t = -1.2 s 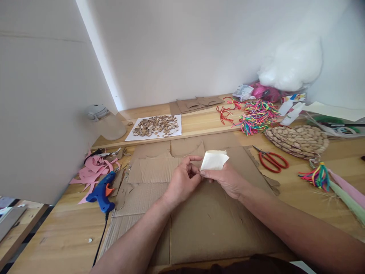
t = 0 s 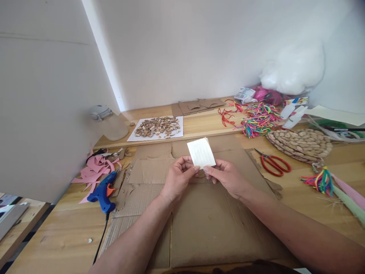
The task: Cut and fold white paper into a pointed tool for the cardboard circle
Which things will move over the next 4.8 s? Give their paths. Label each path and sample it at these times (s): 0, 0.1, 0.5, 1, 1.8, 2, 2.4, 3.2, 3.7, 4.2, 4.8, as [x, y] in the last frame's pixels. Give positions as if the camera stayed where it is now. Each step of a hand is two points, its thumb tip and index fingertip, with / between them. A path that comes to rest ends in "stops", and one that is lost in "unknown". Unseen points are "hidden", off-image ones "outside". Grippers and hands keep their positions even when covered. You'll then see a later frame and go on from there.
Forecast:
left hand: [200, 167]/[196, 162] [200, 166]/[195, 161] [202, 168]/[198, 163] [203, 169]/[197, 162] [204, 169]/[198, 165] [205, 170]/[201, 167] [203, 170]/[199, 165] [206, 171]/[203, 164] [204, 169]/[202, 163] [202, 170]/[198, 163] [194, 161]/[193, 156]
right hand: [204, 168]/[206, 170] [204, 167]/[207, 171] [209, 161]/[215, 168] [207, 163]/[209, 165] [206, 163]/[205, 164] [205, 166]/[205, 166] [205, 167]/[206, 169] [205, 168]/[206, 170] [204, 168]/[206, 171] [201, 172]/[205, 175] [203, 170]/[204, 172]

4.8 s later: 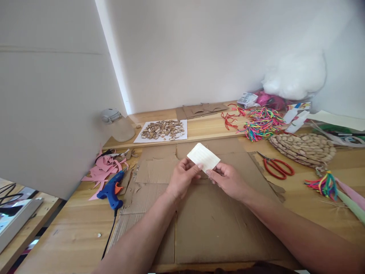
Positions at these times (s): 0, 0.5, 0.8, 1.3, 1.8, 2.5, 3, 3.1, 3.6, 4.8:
folded white paper: [203, 158] [195, 156] [205, 161] [201, 160] [203, 160] [209, 160] [215, 177] [216, 178] [214, 178] [216, 176]
left hand: [199, 162]/[197, 158] [195, 160]/[191, 154] [205, 168]/[202, 160] [207, 170]/[204, 162] [209, 173]/[206, 163] [194, 158]/[194, 151] [208, 169]/[207, 170] [209, 169]/[208, 171] [204, 165]/[206, 168] [206, 170]/[205, 168]
right hand: [207, 171]/[208, 174] [207, 172]/[210, 176] [206, 174]/[208, 177] [213, 167]/[219, 174] [214, 169]/[217, 175] [223, 163]/[218, 165] [219, 166]/[217, 167] [219, 166]/[216, 167] [214, 169]/[213, 172] [213, 171]/[211, 170]

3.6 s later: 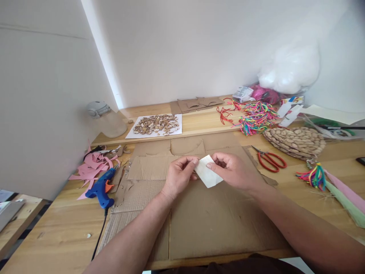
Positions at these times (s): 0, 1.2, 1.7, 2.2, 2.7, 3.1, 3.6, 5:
left hand: [198, 159]/[200, 162] [201, 164]/[199, 163] [201, 165]/[198, 163] [196, 163]/[197, 160] [196, 164]/[196, 159] [196, 164]/[195, 158] [194, 161]/[195, 156] [199, 166]/[196, 163]
right hand: [208, 164]/[208, 167] [207, 165]/[205, 165] [207, 167]/[205, 167] [208, 168]/[199, 163] [213, 170]/[198, 166] [213, 170]/[198, 167] [213, 170]/[197, 167] [209, 169]/[203, 168]

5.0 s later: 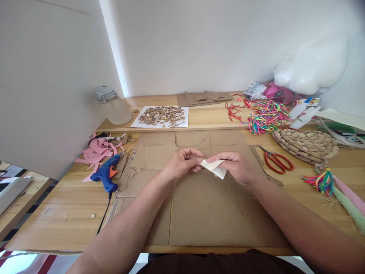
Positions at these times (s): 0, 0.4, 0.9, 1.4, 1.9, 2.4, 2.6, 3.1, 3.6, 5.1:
folded white paper: [215, 167] [216, 163] [211, 149] [217, 151] [220, 150] [222, 149] [222, 149] [221, 150] [221, 151] [218, 152]
left hand: [206, 160]/[202, 157] [205, 155]/[206, 155] [201, 151]/[200, 148] [204, 153]/[201, 152] [206, 153]/[202, 151] [207, 155]/[204, 152] [206, 154]/[203, 154] [206, 155]/[203, 150] [206, 155]/[201, 147] [208, 155]/[205, 159]
right hand: [214, 164]/[208, 163] [216, 161]/[211, 157] [222, 165]/[213, 141] [215, 158]/[213, 161] [216, 154]/[217, 157] [217, 153]/[219, 160] [217, 154]/[219, 160] [217, 154]/[218, 157] [216, 155]/[217, 159] [205, 160]/[205, 159]

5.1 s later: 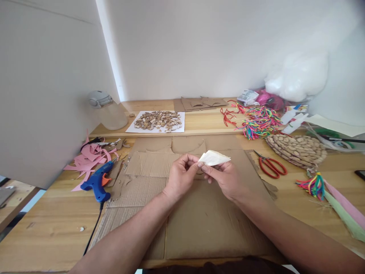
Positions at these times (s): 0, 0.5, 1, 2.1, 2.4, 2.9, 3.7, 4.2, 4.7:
folded white paper: [214, 158] [204, 151] [224, 149] [211, 150] [219, 157] [215, 154] [213, 166] stops
left hand: [204, 162]/[201, 166] [199, 157]/[194, 161] [198, 159]/[196, 159] [201, 162]/[196, 156] [207, 166]/[203, 159] [202, 164]/[198, 156] [203, 165]/[201, 165] [201, 162]/[200, 162] [200, 160]/[199, 161]
right hand: [201, 166]/[201, 165] [214, 158]/[215, 157] [214, 156]/[217, 160] [219, 151]/[217, 156] [206, 163]/[208, 162] [214, 156]/[212, 155] [208, 166]/[207, 168] [207, 164]/[201, 161] [207, 166]/[201, 163]

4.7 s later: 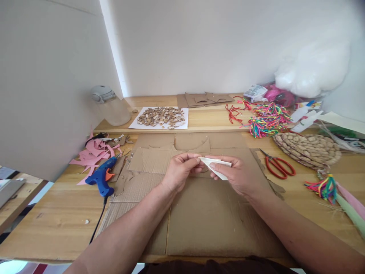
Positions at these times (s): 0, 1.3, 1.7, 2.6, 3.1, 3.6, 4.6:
left hand: [203, 158]/[202, 159] [205, 161]/[205, 162] [202, 162]/[205, 163] [201, 158]/[202, 162] [204, 162]/[202, 164] [202, 158]/[195, 158] [207, 168]/[205, 173]
right hand: [210, 164]/[204, 161] [212, 169]/[206, 164] [215, 170]/[205, 164] [216, 168]/[206, 165] [217, 171]/[206, 168] [215, 169]/[205, 164] [210, 170]/[208, 175]

